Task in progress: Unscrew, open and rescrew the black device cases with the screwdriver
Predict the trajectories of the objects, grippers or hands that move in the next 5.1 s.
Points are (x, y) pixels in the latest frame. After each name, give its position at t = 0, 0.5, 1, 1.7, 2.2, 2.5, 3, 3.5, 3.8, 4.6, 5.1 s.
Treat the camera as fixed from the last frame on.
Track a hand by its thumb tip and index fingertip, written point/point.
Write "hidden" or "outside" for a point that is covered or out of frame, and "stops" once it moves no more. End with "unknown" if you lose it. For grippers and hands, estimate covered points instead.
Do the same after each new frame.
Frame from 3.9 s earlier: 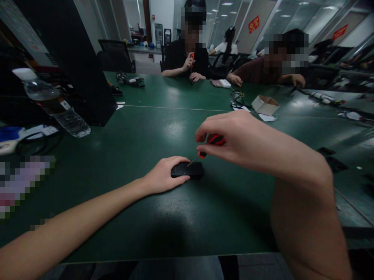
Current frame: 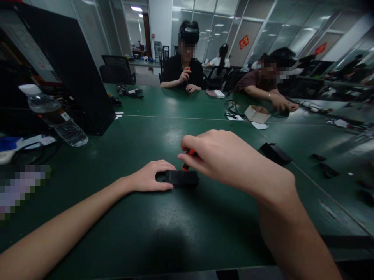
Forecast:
orange and black screwdriver: (188, 163) (185, 166) (195, 169) (218, 170) (217, 169) (217, 169) (208, 174) (212, 170) (205, 178) (204, 173) (195, 174)
left hand: (173, 189)/(179, 175) (173, 187)/(179, 174) (176, 188)/(181, 171) (180, 186)/(182, 174) stops
right hand: (185, 160)/(187, 155) (189, 167)/(177, 168) (191, 171)/(186, 173) (217, 160)/(227, 170) (216, 160)/(227, 171) (216, 159)/(227, 171) (207, 165)/(226, 173) (204, 160)/(215, 171) (205, 169)/(224, 176) (194, 164)/(201, 175) (192, 169)/(196, 175)

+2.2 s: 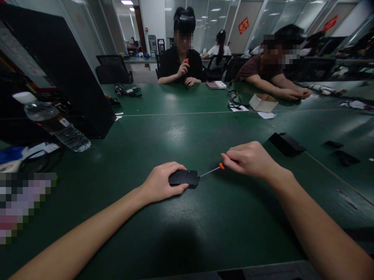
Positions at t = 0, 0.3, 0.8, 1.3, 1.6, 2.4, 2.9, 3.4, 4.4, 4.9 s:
orange and black screwdriver: (224, 165) (224, 165) (215, 171) (218, 165) (212, 176) (210, 170) (201, 171) (200, 171) (199, 169) (198, 165)
flat black case lid: (183, 177) (183, 178) (184, 177) (183, 177) (184, 177) (182, 175) (183, 176) (182, 175) (182, 177) (161, 151)
left hand: (187, 186)/(187, 173) (187, 186)/(187, 173) (186, 186)/(187, 173) (186, 186)/(186, 173) (186, 186)/(185, 174) (187, 184)/(184, 171) (188, 184)/(187, 171) (188, 185)/(187, 171) (188, 187)/(187, 172) (156, 145)/(168, 150)
right hand: (223, 155)/(235, 166) (223, 155)/(234, 166) (214, 163)/(234, 170) (209, 156)/(222, 167) (212, 167)/(233, 173) (200, 162)/(207, 172) (197, 166)/(202, 172) (200, 173)/(195, 171) (199, 172)/(196, 170) (198, 168)/(196, 165)

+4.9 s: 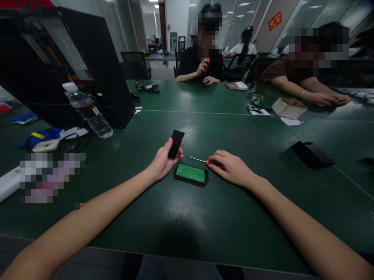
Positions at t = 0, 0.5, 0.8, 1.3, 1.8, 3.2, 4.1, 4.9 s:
black case base with green circuit board: (192, 174) (192, 174) (192, 174) (192, 174) (188, 174) (195, 176) (220, 192) (351, 195)
flat black case lid: (176, 145) (172, 149) (174, 151) (173, 153) (175, 152) (176, 154) (176, 153) (194, 176)
left hand: (173, 138)/(183, 145) (168, 139)/(181, 140) (169, 138)/(182, 139) (172, 139)/(184, 141) (173, 139)/(184, 142) (175, 139)/(186, 142) (174, 143)/(186, 142) (197, 185)/(206, 169)
right hand: (210, 165)/(208, 163) (208, 165)/(206, 162) (208, 164)/(206, 162) (206, 173)/(201, 157) (191, 190)/(181, 175) (196, 189)/(187, 173) (228, 202)/(216, 187) (298, 186)/(315, 164)

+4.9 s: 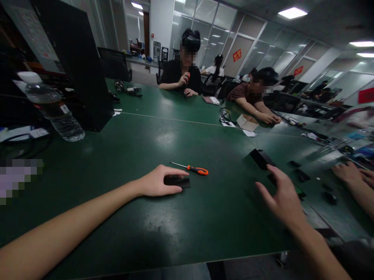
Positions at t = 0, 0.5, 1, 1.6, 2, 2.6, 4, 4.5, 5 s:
flat black case lid: (178, 181) (170, 178) (176, 184) (293, 176) (282, 180) (281, 178) (288, 179) stops
left hand: (181, 190)/(188, 174) (182, 189)/(192, 171) (177, 181)/(187, 167) (180, 178)/(186, 172) (180, 178)/(185, 174) (180, 180)/(185, 177) stops
right hand: (256, 184)/(266, 166) (174, 191)/(173, 181) (180, 193)/(176, 179) (286, 181)/(286, 176) (287, 181)/(286, 176) (282, 183)/(282, 178) (283, 177)/(285, 174) stops

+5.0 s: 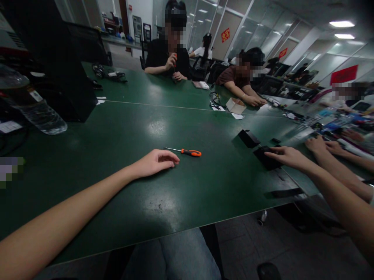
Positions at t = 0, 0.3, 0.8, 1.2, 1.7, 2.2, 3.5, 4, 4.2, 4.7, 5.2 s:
orange and black screwdriver: (186, 152) (186, 152) (186, 152) (186, 152) (186, 152) (186, 152) (180, 161) (197, 148) (191, 138) (193, 143) (194, 143)
black device case: (249, 138) (249, 138) (249, 138) (249, 138) (249, 138) (249, 138) (168, 155) (168, 157) stops
left hand: (175, 165)/(180, 163) (175, 165)/(180, 163) (175, 165)/(180, 163) (174, 165)/(180, 163) (175, 165)/(180, 163) (174, 165)/(179, 163) (170, 152)/(170, 147) (172, 156)/(172, 150) (173, 159)/(173, 147) stops
right hand: (264, 152)/(267, 152) (264, 153)/(267, 154) (267, 146)/(272, 146) (261, 140)/(264, 147) (283, 134)/(275, 141) (270, 137)/(266, 143) (175, 169)/(169, 148) (192, 137)/(196, 145) (194, 133)/(194, 136) (196, 128)/(193, 131) (195, 130)/(194, 132)

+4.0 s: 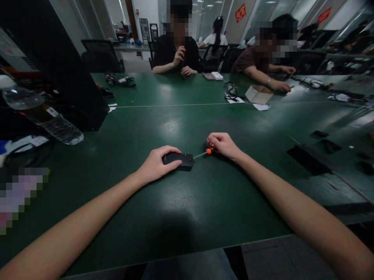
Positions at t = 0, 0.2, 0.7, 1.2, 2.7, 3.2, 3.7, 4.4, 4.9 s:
orange and black screwdriver: (209, 151) (202, 140) (204, 145) (205, 146) (208, 140) (212, 136) (213, 140) (198, 134) (200, 134)
left hand: (181, 162)/(181, 154) (182, 165)/(182, 151) (183, 166)/(182, 149) (183, 167)/(182, 152) (182, 171)/(182, 148) stops
right hand: (204, 139)/(208, 146) (205, 133)/(206, 137) (208, 128)/(205, 131) (207, 130)/(206, 132) (211, 125)/(212, 130) (221, 118)/(218, 122) (224, 123)/(223, 126) (196, 127)/(198, 126) (198, 135)/(190, 133)

